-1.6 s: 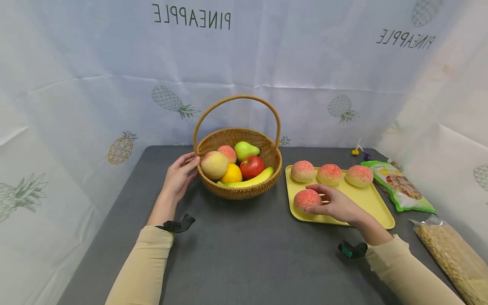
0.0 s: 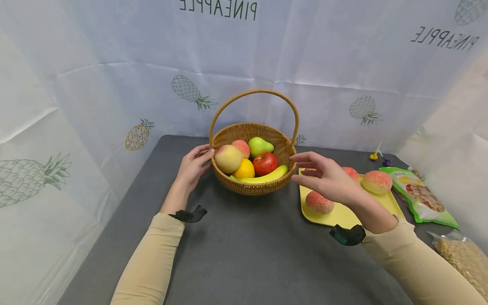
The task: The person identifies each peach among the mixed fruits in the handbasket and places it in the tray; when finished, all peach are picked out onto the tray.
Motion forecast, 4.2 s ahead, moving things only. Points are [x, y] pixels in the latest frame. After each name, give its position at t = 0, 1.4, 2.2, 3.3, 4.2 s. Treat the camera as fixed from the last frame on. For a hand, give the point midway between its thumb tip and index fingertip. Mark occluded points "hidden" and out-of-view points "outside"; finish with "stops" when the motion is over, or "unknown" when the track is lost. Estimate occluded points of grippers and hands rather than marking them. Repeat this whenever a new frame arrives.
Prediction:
large pale yellow peach: [228, 158] [228, 158] [228, 158] [241, 152] [273, 148]
right hand: [293, 169] [243, 142] [226, 149] [239, 152] [271, 147]

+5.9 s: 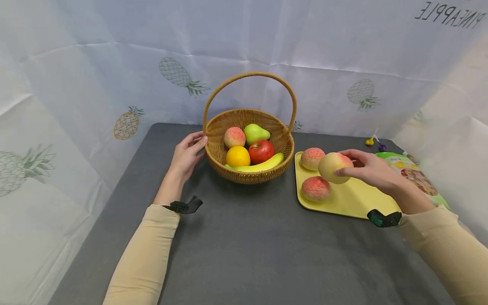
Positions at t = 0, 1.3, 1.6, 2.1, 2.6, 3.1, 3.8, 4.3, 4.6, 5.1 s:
large pale yellow peach: [335, 167] [350, 192] stops
right hand: [338, 164] [352, 188] [353, 189] [358, 176] [311, 146] [284, 133] [248, 122] [238, 127] [232, 131] [223, 136]

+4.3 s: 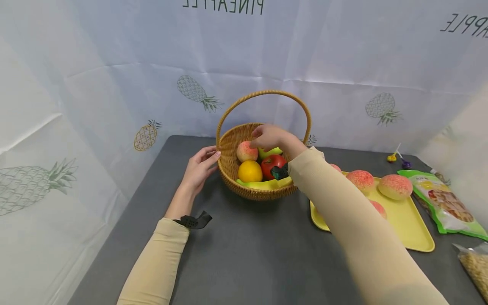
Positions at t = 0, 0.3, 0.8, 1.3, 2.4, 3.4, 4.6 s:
pink speckled peach: [247, 152] [247, 152] [243, 153] [240, 150] [258, 154] [288, 158] [352, 180]
right hand: [251, 140] [245, 144] [236, 149] [239, 152] [252, 156] [287, 158] [353, 181]

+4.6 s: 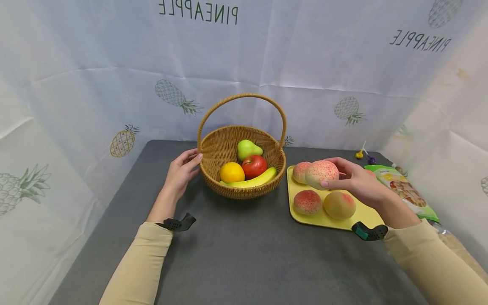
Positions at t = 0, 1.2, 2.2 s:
pink speckled peach: [322, 175] [379, 197] [377, 215]
right hand: [323, 175] [384, 197] [381, 212]

